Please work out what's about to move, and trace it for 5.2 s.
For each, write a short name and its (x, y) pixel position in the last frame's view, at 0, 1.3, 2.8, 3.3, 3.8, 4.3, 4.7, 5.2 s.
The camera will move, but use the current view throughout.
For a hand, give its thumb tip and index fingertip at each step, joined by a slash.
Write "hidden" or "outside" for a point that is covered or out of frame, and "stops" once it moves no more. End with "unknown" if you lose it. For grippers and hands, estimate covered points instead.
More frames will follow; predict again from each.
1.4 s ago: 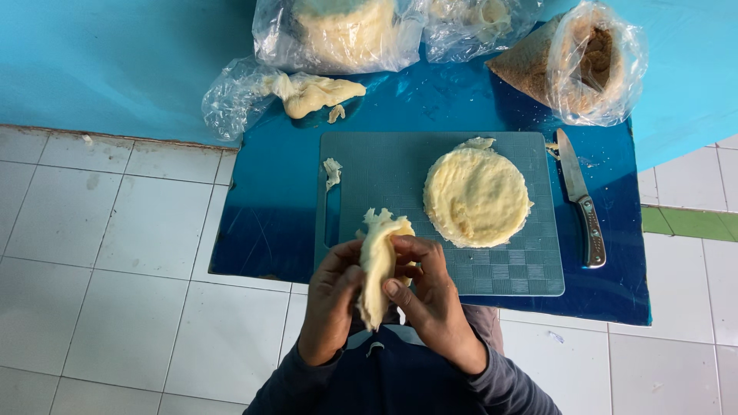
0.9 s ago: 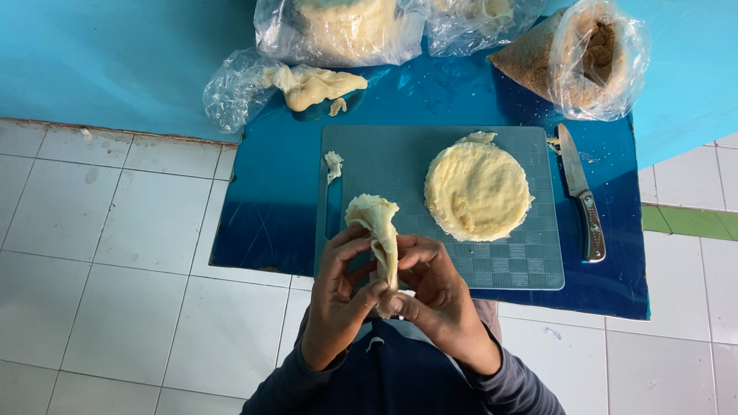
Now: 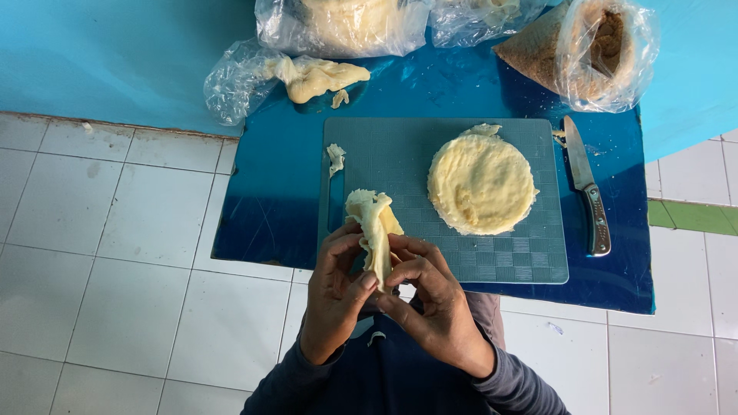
stack of round pale yellow pastry wrappers: (375, 234) (386, 243) (374, 224) (387, 209) (381, 202) stops
thin pale yellow pastry wrapper sheet: hidden hidden (468, 244) (571, 225) (365, 237) (386, 238) (409, 225) (405, 235)
left hand: (371, 274)/(362, 234) (392, 296)/(371, 257) (328, 213)/(333, 193) (343, 211)/(335, 184) (307, 240)/(354, 222) (339, 253)/(386, 234) (387, 273)/(400, 222) (393, 271)/(407, 249)
right hand: (383, 303)/(391, 281) (403, 291)/(400, 286) (520, 227)/(507, 211) (620, 224)/(620, 205) (380, 286)/(372, 263) (389, 283)/(394, 261) (398, 277)/(409, 261) (401, 282)/(402, 273)

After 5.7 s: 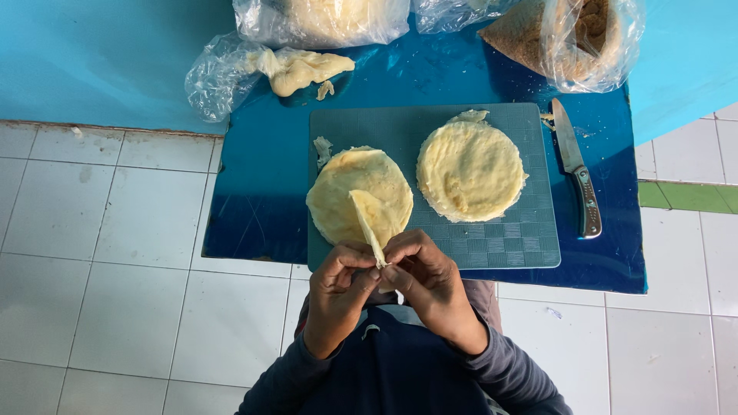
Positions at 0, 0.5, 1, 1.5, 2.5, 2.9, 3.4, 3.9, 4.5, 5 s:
thin pale yellow pastry wrapper sheet: (372, 231) (373, 243) (368, 249) (384, 261) (393, 254) (392, 259) (390, 257) (388, 263) stops
left hand: (377, 272)/(373, 264) (356, 268)/(358, 248) (366, 263)/(361, 260) (366, 265)/(357, 248) (365, 257)/(356, 238) (370, 252)/(359, 248) (379, 258)/(367, 246) (380, 261)/(373, 251) (379, 260)/(372, 249) (373, 256)/(362, 245)
right hand: (390, 272)/(390, 264) (397, 260)/(397, 246) (395, 273)/(395, 254) (406, 263)/(415, 251) (418, 249)/(416, 245) (429, 254)/(425, 248) (413, 254)/(411, 242) (413, 261)/(415, 250) (397, 261)/(406, 244) (405, 251)/(414, 237)

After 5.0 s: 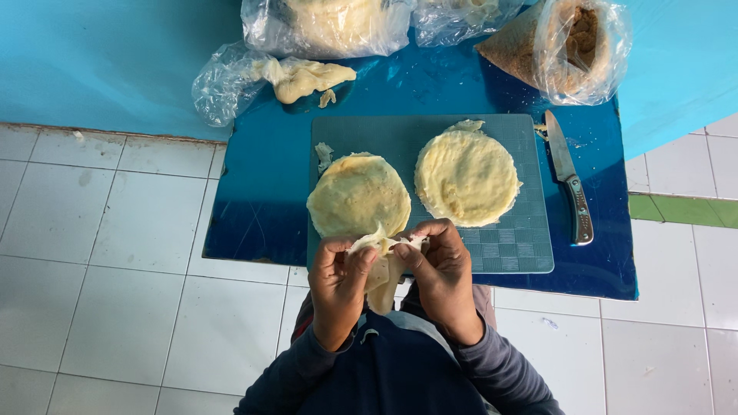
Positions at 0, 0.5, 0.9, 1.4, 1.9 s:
left hand: (372, 255)/(361, 244) (380, 268)/(361, 248) (385, 269)/(362, 243) (377, 263)/(353, 242) (374, 261)/(353, 246)
right hand: (402, 249)/(411, 236) (398, 263)/(404, 250) (399, 261)/(409, 247) (402, 259)/(413, 244) (406, 256)/(416, 243)

